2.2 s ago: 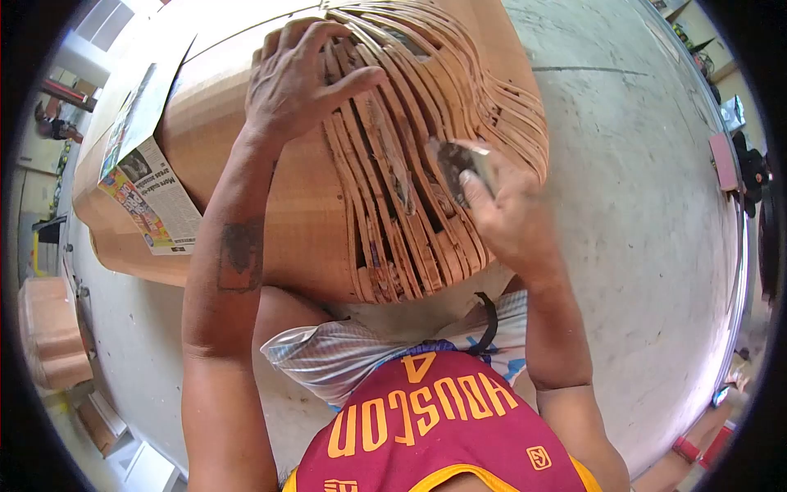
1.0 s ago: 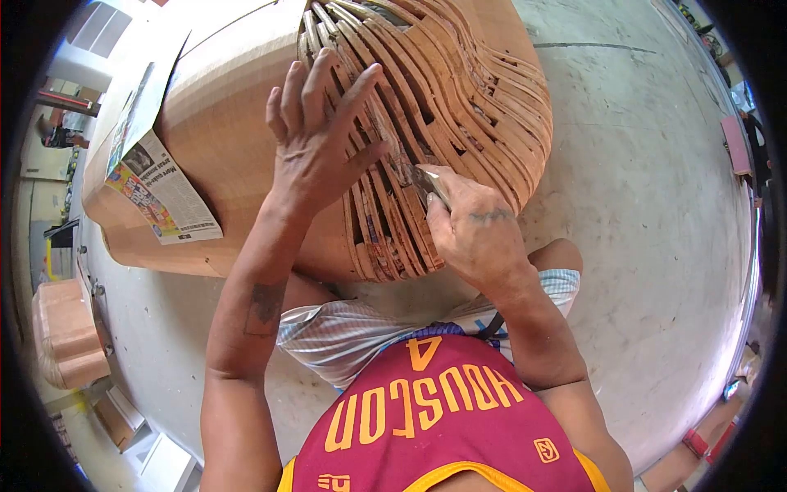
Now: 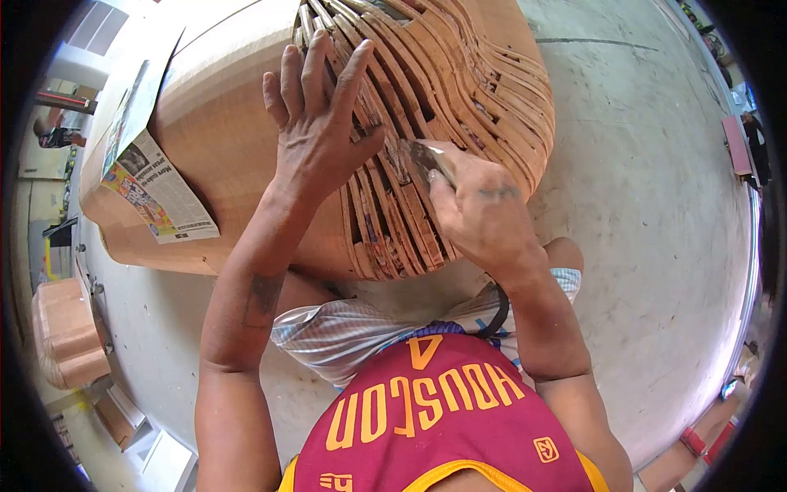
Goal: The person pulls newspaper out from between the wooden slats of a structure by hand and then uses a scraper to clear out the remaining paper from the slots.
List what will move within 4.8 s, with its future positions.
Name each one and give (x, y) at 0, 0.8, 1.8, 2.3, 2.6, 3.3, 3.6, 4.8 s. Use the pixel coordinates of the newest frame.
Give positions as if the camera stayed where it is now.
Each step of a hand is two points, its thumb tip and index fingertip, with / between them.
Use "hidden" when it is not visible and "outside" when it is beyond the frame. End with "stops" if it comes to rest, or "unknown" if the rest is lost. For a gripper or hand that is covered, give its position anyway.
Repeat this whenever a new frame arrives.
metal scraper blade: (429, 161) (416, 167) (423, 168) (413, 168) (432, 171) (426, 166) (435, 177) (403, 150)
right hand: (431, 174)/(426, 156) (429, 178)/(423, 160) (431, 181)/(426, 164) (424, 182)/(421, 164) (437, 185)/(436, 165) (436, 178)/(432, 166) (445, 187)/(442, 174) (421, 161)/(418, 146)

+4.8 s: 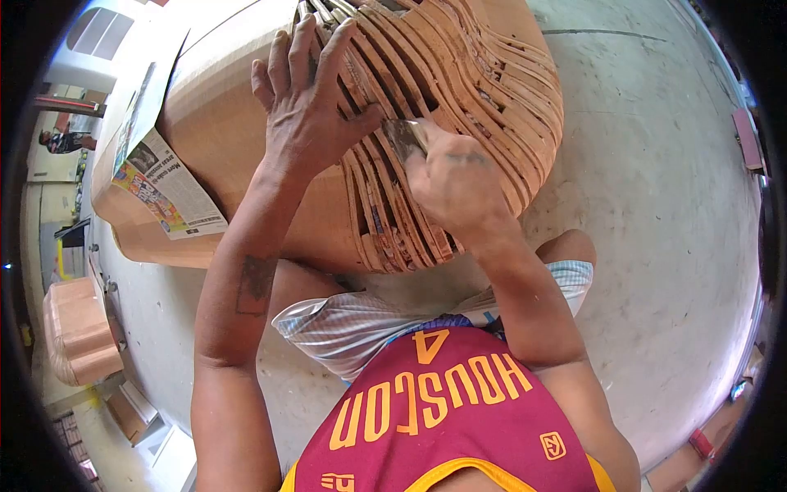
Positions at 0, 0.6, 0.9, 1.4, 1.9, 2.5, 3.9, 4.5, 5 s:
metal scraper blade: (405, 139) (422, 137) (415, 114) (385, 87) (383, 75) (502, 146) (419, 168) (413, 162) (426, 163)
left hand: (373, 107)/(352, 26) (351, 68)/(331, 14) (346, 58)/(327, 5) (338, 51)/(321, 7) (334, 45)/(320, 8) (376, 103)/(317, 27) unknown
right hand: (422, 149)/(420, 135) (433, 149)/(428, 128) (425, 121)/(418, 99) (392, 104)/(385, 72) (392, 90)/(386, 64) (516, 148)/(506, 122) (423, 178)/(424, 162) (424, 171)/(424, 158) (431, 168)/(432, 160)

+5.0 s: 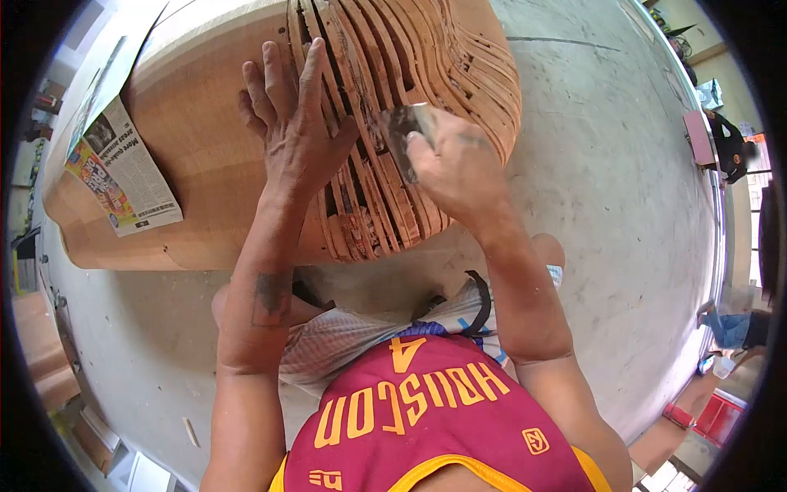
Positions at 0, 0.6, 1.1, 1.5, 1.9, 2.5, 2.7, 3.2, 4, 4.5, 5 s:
metal scraper blade: (407, 133) (409, 129) (443, 141) (451, 160) (438, 157) (501, 145) (519, 171) (568, 58) outside outside outside
left hand: (345, 116)/(322, 45) (362, 99)/(320, 38) (366, 94)/(327, 37) (357, 42)/outside (350, 36)/outside (347, 47)/(325, 10) (352, 103)/(341, 62) (353, 222)/(336, 175) (359, 214)/(337, 167) (175, 127)/(125, 115) (126, 96)/(115, 92)
right hand: (414, 136)/(411, 131) (416, 130)/(415, 123) (455, 143)/(452, 127) (464, 165)/(458, 149) (445, 163)/(438, 143) (505, 146)/(501, 132) (522, 172)/(516, 159) (565, 61)/(557, 47) outside outside (368, 2)/outside

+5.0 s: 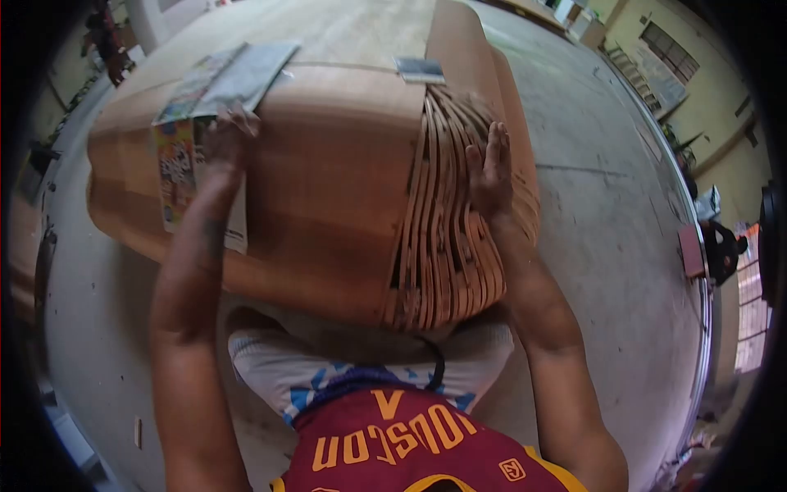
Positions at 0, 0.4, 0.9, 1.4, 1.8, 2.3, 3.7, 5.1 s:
newspaper sheet with colorful advert: (207, 127) (203, 135) (139, 167) (257, 266) (303, 276) (304, 280) hidden (296, 34)
black-and-white newspaper sheet: hidden hidden hidden hidden hidden hidden (460, 228) (450, 276)
left hand: (249, 114)/(236, 102) (245, 113)/(236, 104) (105, 91)/(115, 102) (172, 286)/(198, 276) (226, 273)/(243, 270) (261, 281)/(241, 247) (217, 256)/(232, 260) (144, 118)/(164, 118)
right hand: (470, 150)/(495, 127) (471, 271)/(490, 239) (471, 273)/(489, 246) (363, 231)/(331, 231) (368, 265)/(359, 262) (339, 264)/(346, 266) (614, 206)/(606, 209) (567, 206)/(566, 178)

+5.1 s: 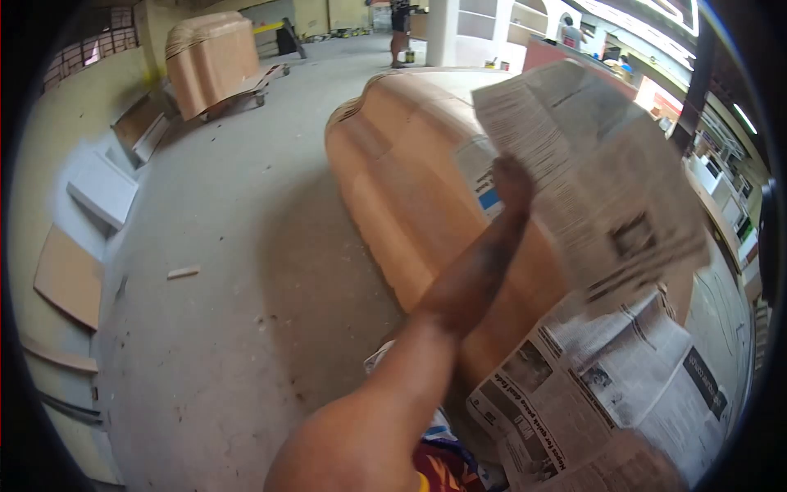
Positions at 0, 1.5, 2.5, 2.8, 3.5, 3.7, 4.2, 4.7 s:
black-and-white newspaper sheet: (603, 394) (659, 406) (645, 425) (645, 401) (689, 345) (682, 369) (653, 429) (605, 458)
left hand: (505, 154)/(512, 166) (618, 426)/(644, 393) (642, 372)/(654, 366) (668, 303)/(673, 296) (657, 321)/(655, 309) (638, 328)/(642, 326) (620, 423)/(657, 369) (575, 424)/(613, 371)

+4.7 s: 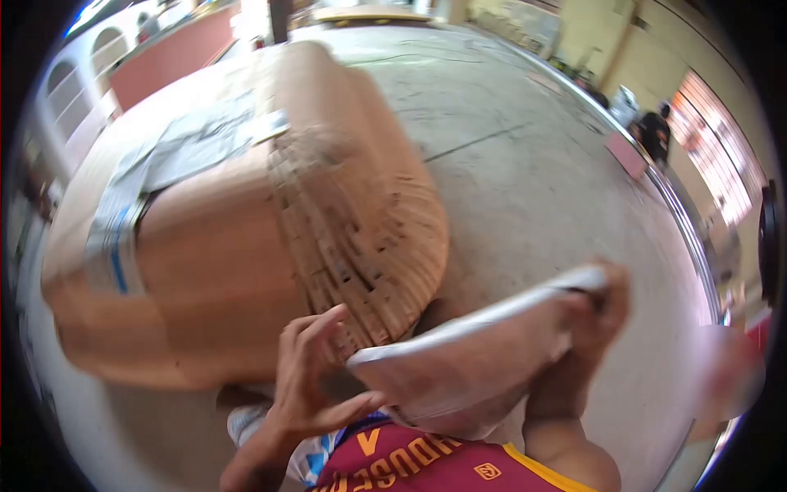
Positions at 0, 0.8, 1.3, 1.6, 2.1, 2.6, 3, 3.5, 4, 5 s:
black-and-white newspaper sheet: (480, 357) (344, 304) (318, 376) (253, 340) (277, 342) (247, 356) (252, 353) (242, 344) (346, 326) (352, 360)
left hand: (387, 400)/(341, 311) (227, 315)/(194, 275) (335, 410)/(317, 351) (249, 357)/(247, 339) (255, 378)/(219, 315) (284, 372)/(203, 336) (293, 365)/(212, 327) (270, 372)/(263, 356) (365, 385)/(360, 365) (367, 384)/(357, 360)
right hand: (566, 298)/(584, 282) (431, 293)/(415, 269) (320, 416)/(282, 354) (314, 321)/(325, 229) (292, 355)/(287, 334) (264, 403)/(225, 326) (263, 353)/(272, 309) (273, 369)/(261, 290) (320, 340)/(310, 298) (396, 307)/(368, 338)

